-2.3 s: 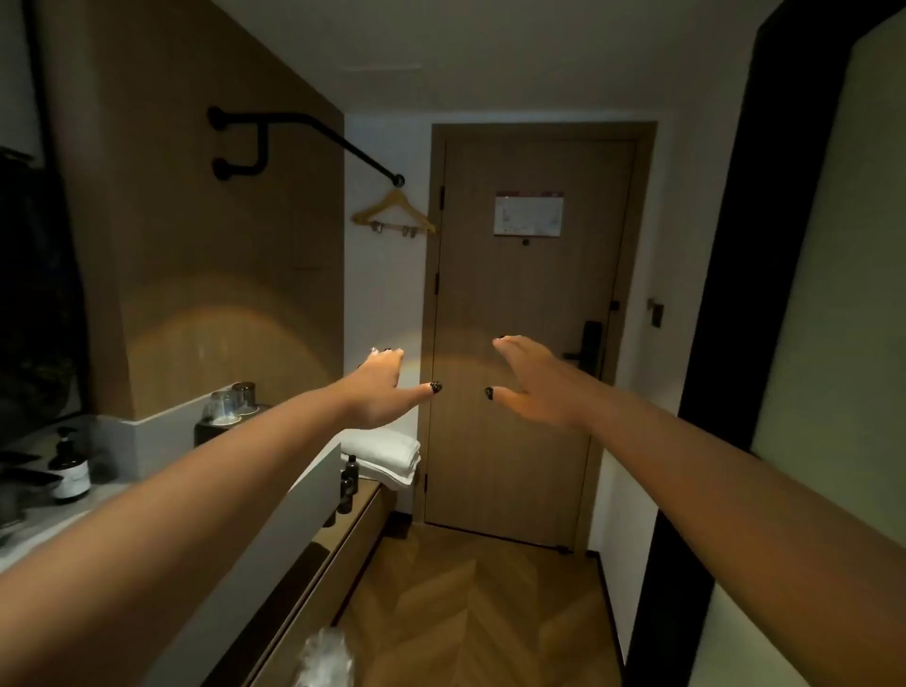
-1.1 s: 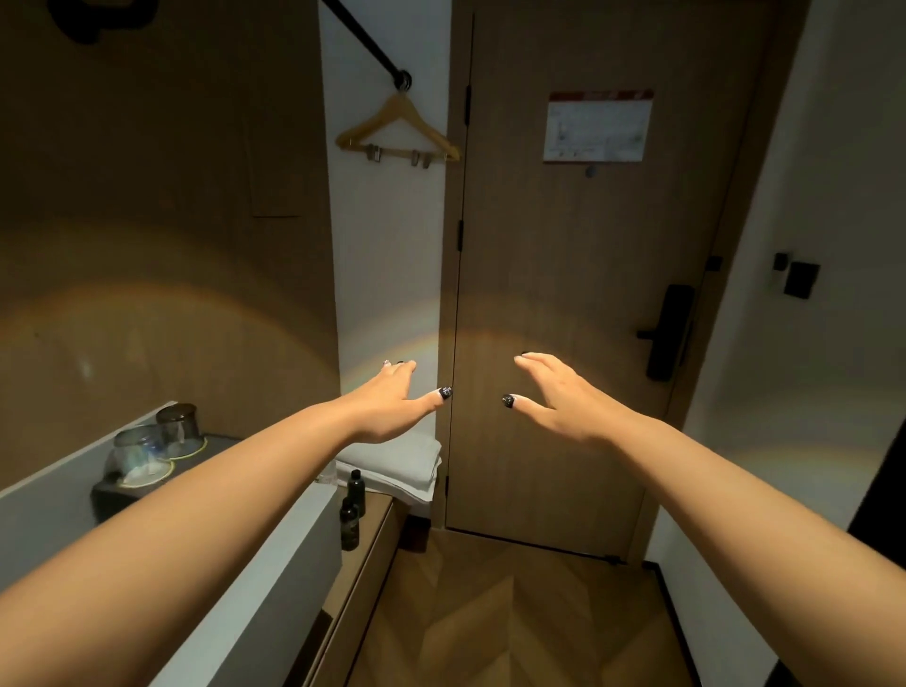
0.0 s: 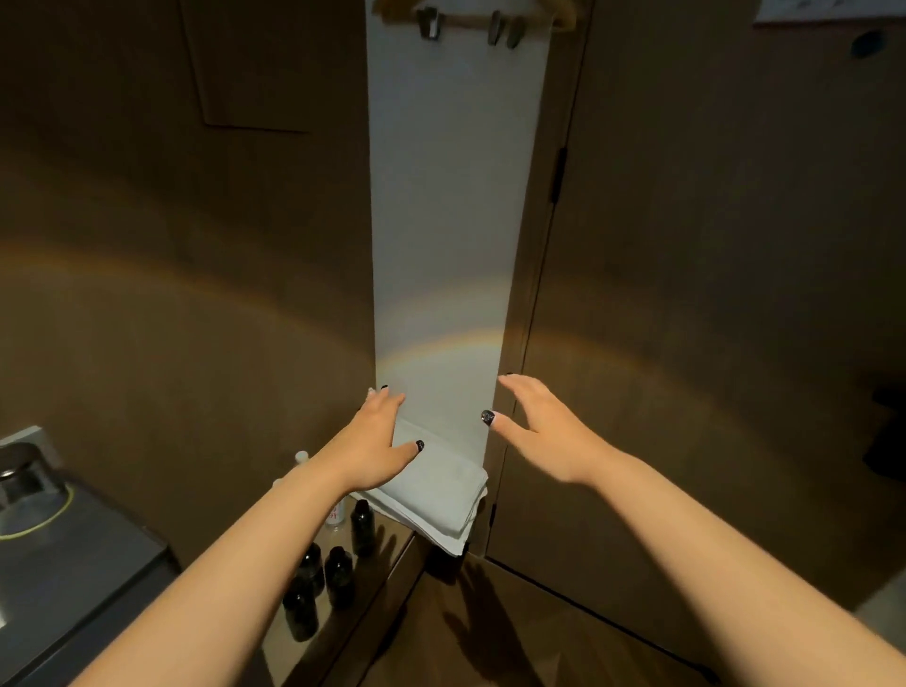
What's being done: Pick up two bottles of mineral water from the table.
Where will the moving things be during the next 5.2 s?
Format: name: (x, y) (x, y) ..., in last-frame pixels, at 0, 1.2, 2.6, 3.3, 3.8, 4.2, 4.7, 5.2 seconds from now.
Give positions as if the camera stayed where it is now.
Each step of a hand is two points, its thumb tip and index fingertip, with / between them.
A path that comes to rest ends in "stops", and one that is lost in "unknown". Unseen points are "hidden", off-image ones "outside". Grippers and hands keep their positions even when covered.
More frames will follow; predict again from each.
clear water bottle with white and red label: hidden hidden (255, 510) (285, 515) (308, 516) (305, 512) (313, 436) (307, 355)
clear water bottle with white and red label: (335, 510) (335, 510) (335, 510) (335, 510) (335, 506) (334, 487) (332, 406) (324, 301)
left hand: (421, 438)/(402, 385) (322, 442)/(304, 435) (211, 505)/(235, 498) (245, 511)/(271, 507) (270, 513)/(290, 504) (262, 510)/(289, 500) (263, 426)/(290, 422) (258, 336)/(294, 331)
right hand: (486, 413)/(499, 372) (359, 405)/(355, 402) (290, 519)/(277, 495) (317, 513)/(312, 512) (326, 481)/(326, 474) (324, 461)/(324, 452) (324, 362)/(324, 352) (316, 253)/(319, 250)

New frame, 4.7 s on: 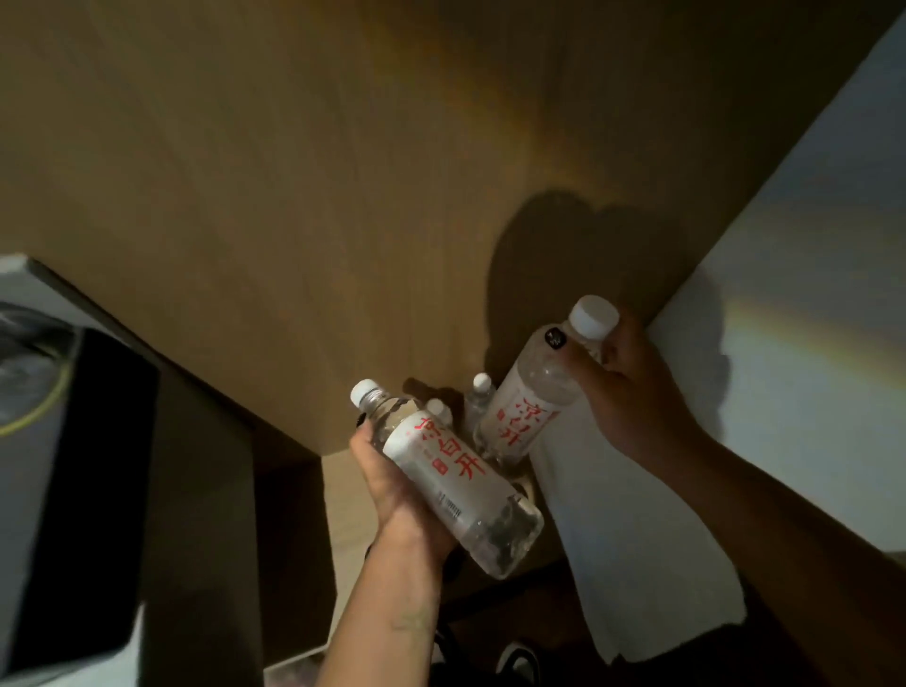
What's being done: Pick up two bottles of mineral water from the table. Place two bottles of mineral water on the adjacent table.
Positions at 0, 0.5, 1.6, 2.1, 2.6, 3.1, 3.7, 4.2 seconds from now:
clear water bottle with white and red label: (447, 479) (480, 375) outside hidden outside hidden hidden hidden
clear water bottle with white and red label: (539, 387) (734, 131) (825, 527) outside outside hidden hidden hidden
left hand: (376, 406)/(426, 419) (376, 249)/(477, 281) outside/(672, 650) unknown
right hand: (553, 341)/(569, 310) outside outside/(769, 491) outside unknown

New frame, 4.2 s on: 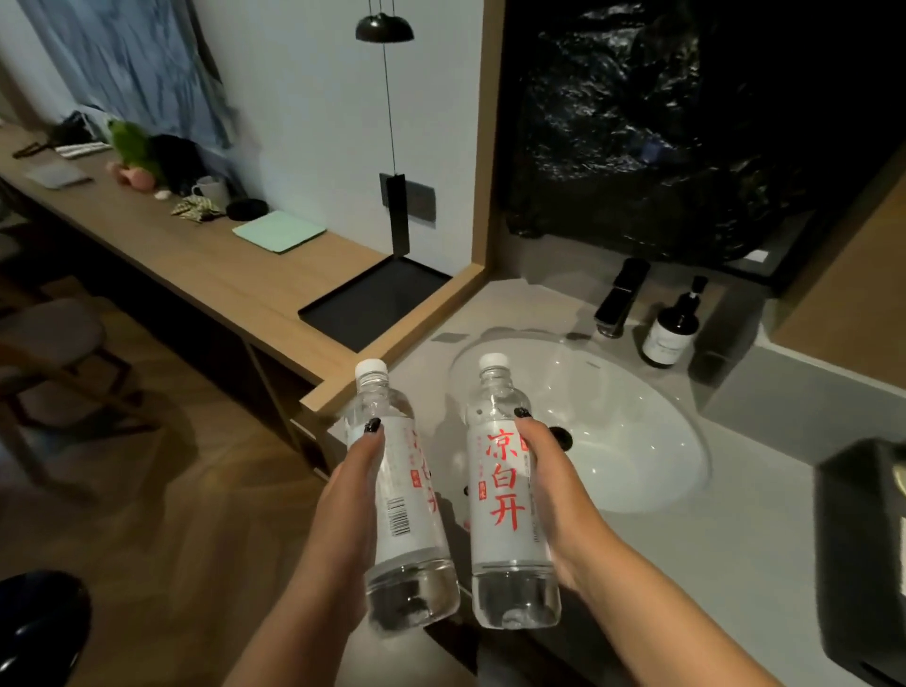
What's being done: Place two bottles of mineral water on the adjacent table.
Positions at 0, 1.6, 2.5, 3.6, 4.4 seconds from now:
clear water bottle with white and red label: (398, 497) (230, 228) (264, 195) (340, 219) (342, 212)
clear water bottle with white and red label: (507, 493) (264, 210) (272, 199) (357, 212) (357, 210)
left hand: (385, 428)/(410, 446) (217, 176)/(233, 200) (260, 160)/(269, 178) (336, 212)/(337, 203) (338, 205)/(344, 194)
right hand: (508, 421)/(475, 459) (271, 181)/(262, 203) (274, 178)/(285, 192) (349, 212)/(358, 203) (347, 211)/(352, 205)

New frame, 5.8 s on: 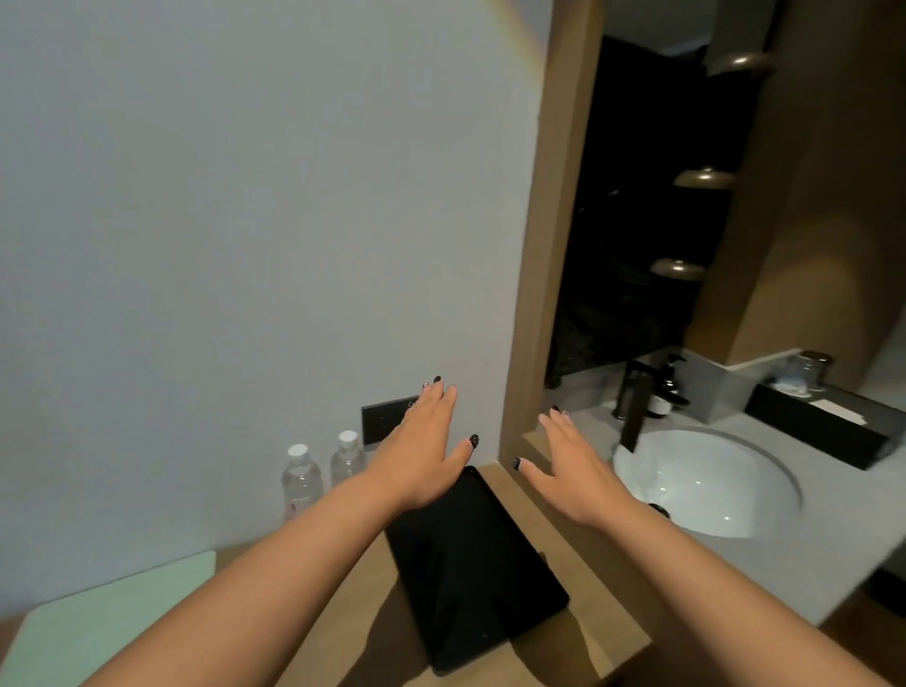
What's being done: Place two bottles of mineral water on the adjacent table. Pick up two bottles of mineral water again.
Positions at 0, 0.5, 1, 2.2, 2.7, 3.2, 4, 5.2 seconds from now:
left hand: (473, 432)/(450, 376) (823, 563)/(759, 470) outside outside outside outside outside (858, 445)/(850, 442)
right hand: (517, 452)/(541, 405) outside outside outside outside outside outside (887, 450)/(870, 445)

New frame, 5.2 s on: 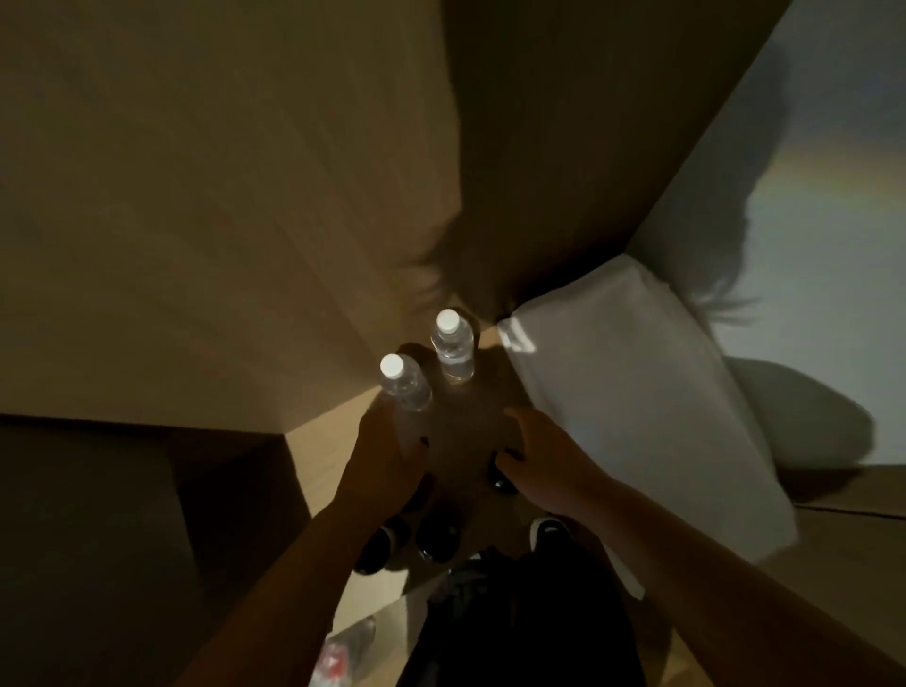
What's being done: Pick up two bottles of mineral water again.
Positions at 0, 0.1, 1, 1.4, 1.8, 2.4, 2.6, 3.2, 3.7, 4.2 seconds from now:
clear water bottle with white and red label: (405, 382) (405, 382) (395, 419) (385, 423) (374, 434) (372, 465) (371, 470) (343, 442) (315, 392) hidden
clear water bottle with white and red label: (453, 347) (453, 347) (453, 347) (453, 347) (453, 347) (448, 347) (452, 352) (424, 322) (393, 42) hidden
left hand: (420, 433)/(421, 411) (415, 408)/(393, 377) (331, 386)/(341, 380) (317, 399)/(350, 391) (308, 390)/(369, 383) (334, 411)/(361, 405) (331, 414)/(355, 411) (254, 382)/(292, 388) (54, 254)/(138, 261) unknown
right hand: (496, 448)/(506, 398) (492, 429)/(499, 387) (439, 450)/(438, 376) (400, 479)/(417, 428) (383, 482)/(387, 449) (441, 333)/(448, 313) (448, 338)/(459, 317) (435, 260)/(429, 234) unknown

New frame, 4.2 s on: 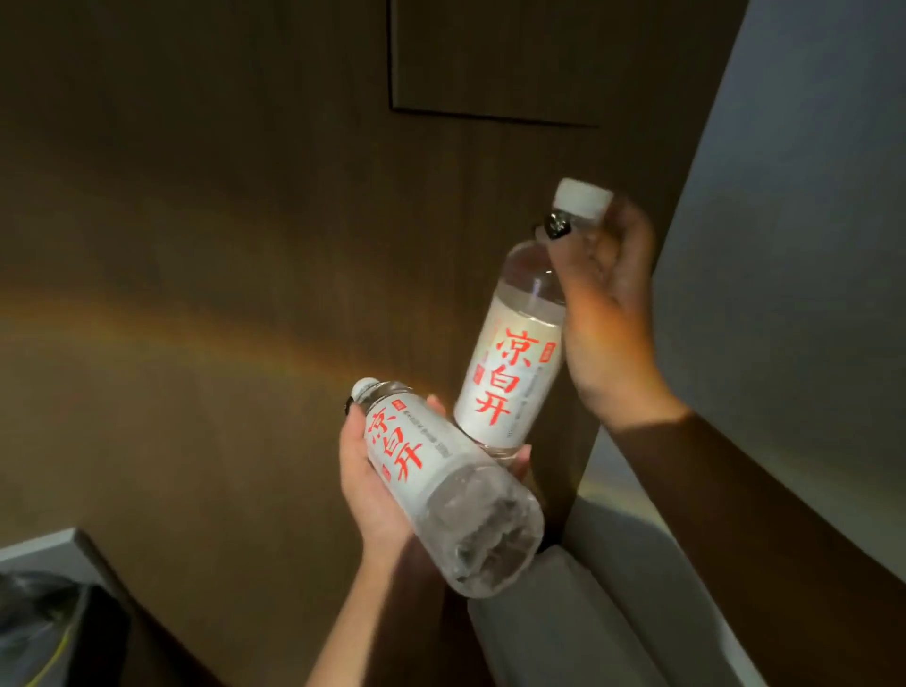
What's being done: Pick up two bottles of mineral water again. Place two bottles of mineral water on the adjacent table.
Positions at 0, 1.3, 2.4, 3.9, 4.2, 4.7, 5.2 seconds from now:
clear water bottle with white and red label: (436, 479) outside hidden hidden hidden hidden hidden
clear water bottle with white and red label: (524, 333) outside hidden hidden hidden hidden hidden
left hand: (375, 394)/(414, 397) outside unknown
right hand: (540, 235)/(582, 199) outside unknown

